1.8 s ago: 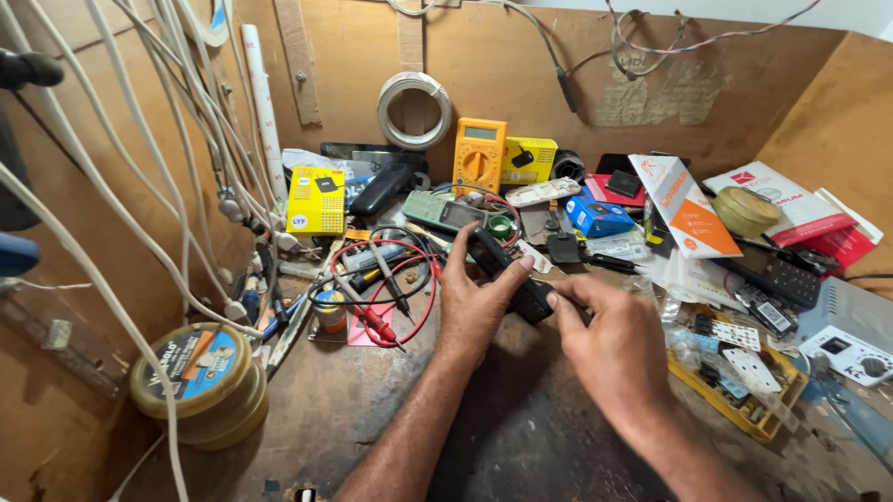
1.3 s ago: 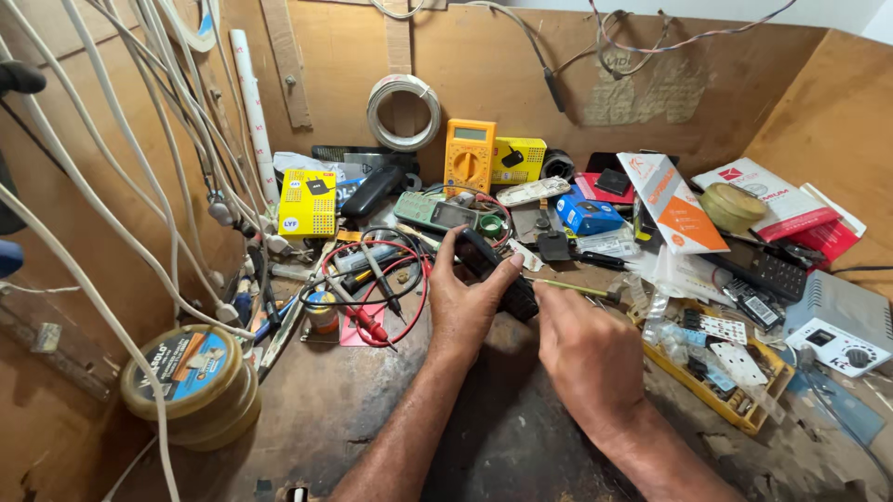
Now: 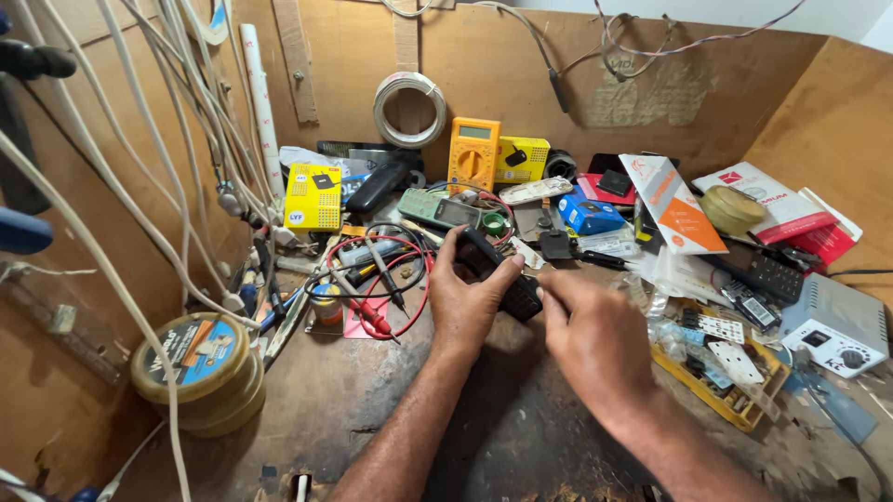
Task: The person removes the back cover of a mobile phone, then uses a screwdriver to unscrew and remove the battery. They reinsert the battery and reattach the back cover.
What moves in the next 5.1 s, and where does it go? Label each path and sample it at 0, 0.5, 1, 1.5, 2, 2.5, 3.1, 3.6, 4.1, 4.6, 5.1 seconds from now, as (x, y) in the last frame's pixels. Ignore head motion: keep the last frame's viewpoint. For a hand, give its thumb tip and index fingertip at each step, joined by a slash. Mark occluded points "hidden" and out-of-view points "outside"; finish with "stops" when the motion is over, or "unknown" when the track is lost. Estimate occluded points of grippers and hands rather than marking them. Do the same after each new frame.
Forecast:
black mobile phone: (498, 275) (497, 274) (495, 274) (503, 273) (502, 272) (505, 273) (511, 283) (499, 297) stops
black phone back cover: hidden (501, 271) (499, 271) (507, 271) (508, 269) (512, 270) (531, 281) (552, 286) stops
flat metal pry tool with blue label: hidden (558, 288) (566, 316) (569, 316) (572, 316) (575, 316) (582, 325) (603, 324) (598, 329) stops
left hand: (520, 258)/(482, 233) (511, 260)/(460, 224) (503, 260)/(457, 224) (516, 261)/(466, 219) (518, 256)/(471, 219) (517, 262)/(461, 220) (523, 282)/(469, 227) (471, 258)/(480, 232) (463, 246)/(488, 224) (471, 251)/(491, 221) (457, 256)/(492, 224)
right hand: (543, 294)/(542, 277) (557, 296)/(556, 281) (549, 310)/(552, 293) (550, 319)/(553, 303) (552, 309)/(553, 300) (551, 308)/(556, 292) (562, 312)/(570, 300) (585, 306)/(592, 302) (576, 312)/(584, 307) (571, 319)/(581, 318) (567, 321)/(581, 320)

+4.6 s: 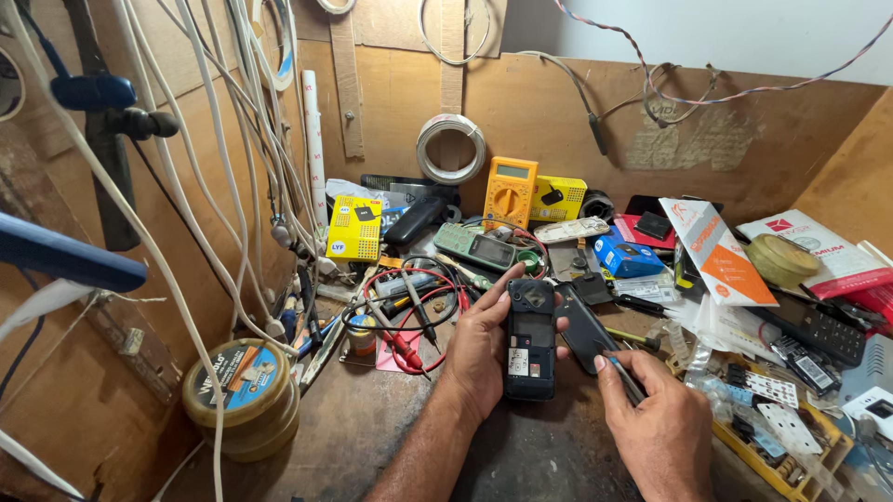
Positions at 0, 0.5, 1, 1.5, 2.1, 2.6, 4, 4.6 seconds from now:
black mobile phone: (530, 340) (529, 339) (532, 346) (551, 358) (588, 322) (583, 325) stops
flat metal pry tool with blue label: (625, 379) (624, 379) (622, 376) (608, 347) (656, 339) (639, 333) stops
left hand: (503, 290)/(524, 261) (490, 294)/(524, 264) (494, 291)/(535, 273) (521, 295)/(563, 304) (550, 333)/(558, 308) (547, 331)/(556, 307) stops
right hand: (602, 364)/(613, 363) (598, 366)/(612, 365) (594, 363)/(607, 367) (560, 327)/(565, 314) (630, 306)/(633, 321) (613, 312)/(616, 328) stops

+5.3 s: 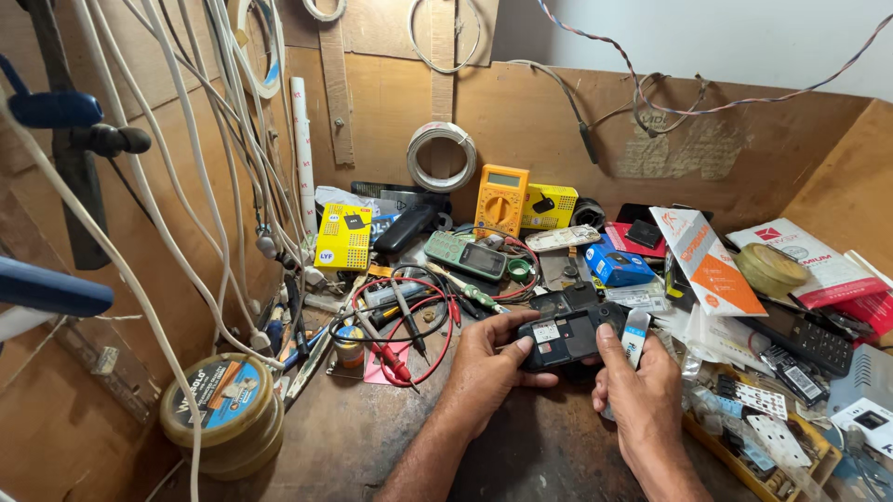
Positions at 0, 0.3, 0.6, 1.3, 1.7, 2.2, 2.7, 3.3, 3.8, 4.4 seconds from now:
black mobile phone: (572, 336) (571, 336) (574, 333) (562, 345) (557, 348) (547, 340) (529, 326) (535, 351) (537, 366) (543, 371)
flat metal pry tool with blue label: (632, 347) (632, 347) (635, 346) (626, 340) (621, 340) (623, 339) (582, 365) (637, 324) hidden hidden
yellow-green screwdriver with black cap: hidden hidden hidden hidden hidden hidden hidden hidden (606, 341) (614, 313)
left hand: (528, 337)/(539, 316) (528, 338)/(541, 314) (535, 339)/(547, 313) (482, 283)/(566, 329) (494, 287)/(571, 332) (526, 330)/(550, 312) (515, 335)/(507, 297) (528, 322)/(521, 290) (537, 331)/(526, 312) (544, 338)/(535, 328)
right hand: (603, 329)/(606, 346) (604, 332)/(606, 342) (608, 329)/(611, 337) (600, 327)/(599, 306) (594, 328)/(593, 304) (603, 327)/(598, 313) (555, 366)/(564, 339) (630, 323)/(643, 312) (613, 355)/(609, 337) (658, 319)/(649, 307)

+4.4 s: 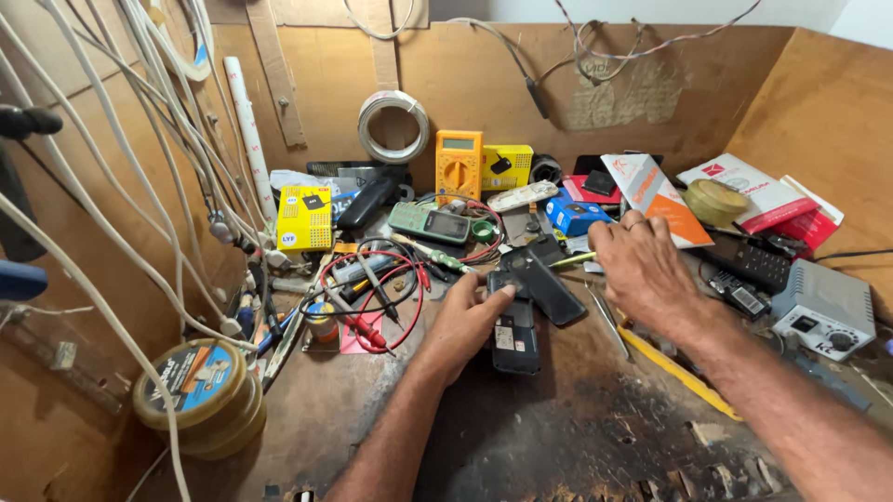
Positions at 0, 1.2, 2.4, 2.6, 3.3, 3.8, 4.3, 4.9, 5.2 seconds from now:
yellow-green screwdriver with black cap: (575, 259) (557, 239) (537, 246) (533, 246) (537, 246) (538, 240) (537, 238) (581, 239) (571, 244)
left hand: (511, 290)/(503, 283) (498, 279)/(525, 263) (506, 284)/(531, 282) (508, 288)/(527, 289) (506, 290)/(524, 293) (506, 288)/(523, 284) (522, 295)/(527, 287) (504, 287)/(496, 271) (503, 287)/(501, 268)
right hand: (615, 259)/(606, 250) (553, 239)/(596, 193) (525, 239)/(554, 198) (529, 245)/(557, 196) (523, 248)/(557, 194) (520, 247)/(552, 195) (514, 251)/(553, 193) (569, 237)/(622, 190) (559, 242)/(605, 198)

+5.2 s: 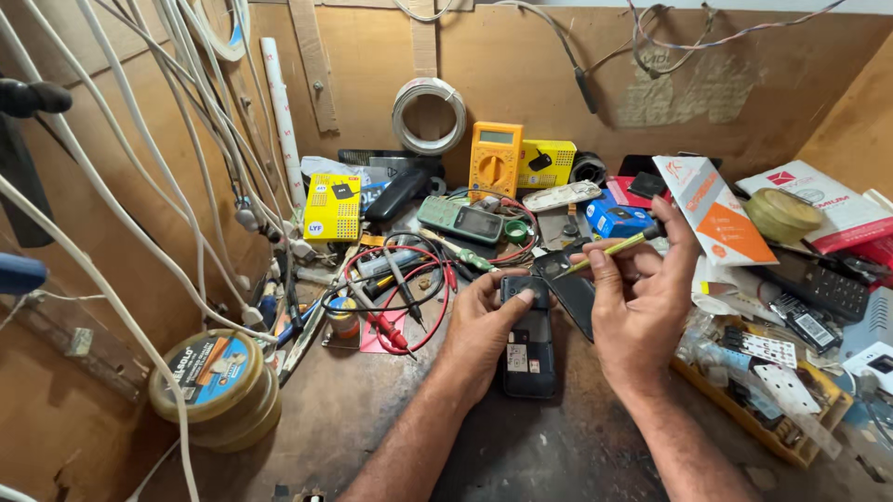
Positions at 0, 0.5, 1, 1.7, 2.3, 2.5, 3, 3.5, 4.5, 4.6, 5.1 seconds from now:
black mobile phone: (529, 337) (530, 339) (528, 340) (530, 340) (529, 343) (528, 342) (526, 341) (528, 340) (501, 302) stops
yellow-green screwdriver with black cap: (610, 252) (587, 252) (584, 255) (584, 255) (575, 252) (575, 253) (572, 252) (572, 253) (579, 261) (582, 266) (566, 263)
left hand: (530, 294)/(529, 274) (533, 298)/(533, 275) (531, 299)/(532, 275) (532, 299)/(533, 277) (533, 299)/(532, 279) (534, 300)/(533, 280) (530, 298)/(529, 280) (532, 297)/(531, 279) (506, 300)/(491, 270) stops
right hand: (597, 250)/(653, 204) (570, 253)/(618, 201) (572, 254)/(619, 204) (566, 258)/(611, 208) (553, 266)/(587, 203) (555, 251)/(589, 208) (562, 244)/(590, 204) (571, 246)/(597, 201) (564, 272)/(583, 223) (570, 277)/(598, 219) (555, 269)/(593, 217)

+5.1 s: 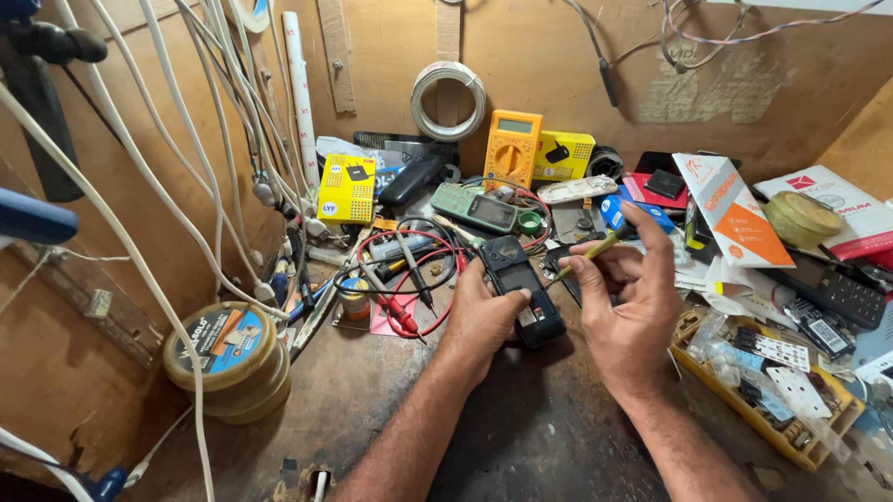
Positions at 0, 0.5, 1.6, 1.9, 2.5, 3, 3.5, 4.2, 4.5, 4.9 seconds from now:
black mobile phone: (520, 291) (521, 294) (529, 292) (527, 292) (522, 292) (521, 293) (522, 293) (507, 286) (487, 265) (517, 256)
yellow-green screwdriver with black cap: (590, 254) (572, 256) (579, 256) (570, 264) (548, 270) (534, 269) (547, 270) (611, 249) (568, 292) (616, 296)
left hand: (527, 294)/(514, 259) (528, 295)/(517, 261) (514, 267)/(527, 263) (496, 257)/(526, 258) (494, 256)/(524, 257) (505, 264)/(524, 263) (507, 267)/(524, 265) (502, 261)/(492, 245) (476, 242)/(473, 228) (522, 264)/(507, 257)
right hand: (578, 259)/(622, 208) (549, 268)/(588, 211) (577, 258)/(613, 207) (568, 268)/(602, 214) (540, 280)/(565, 226) (524, 286)/(548, 226) (545, 272)/(567, 222) (612, 246)/(627, 225) (522, 300)/(533, 297) (579, 267)/(586, 268)

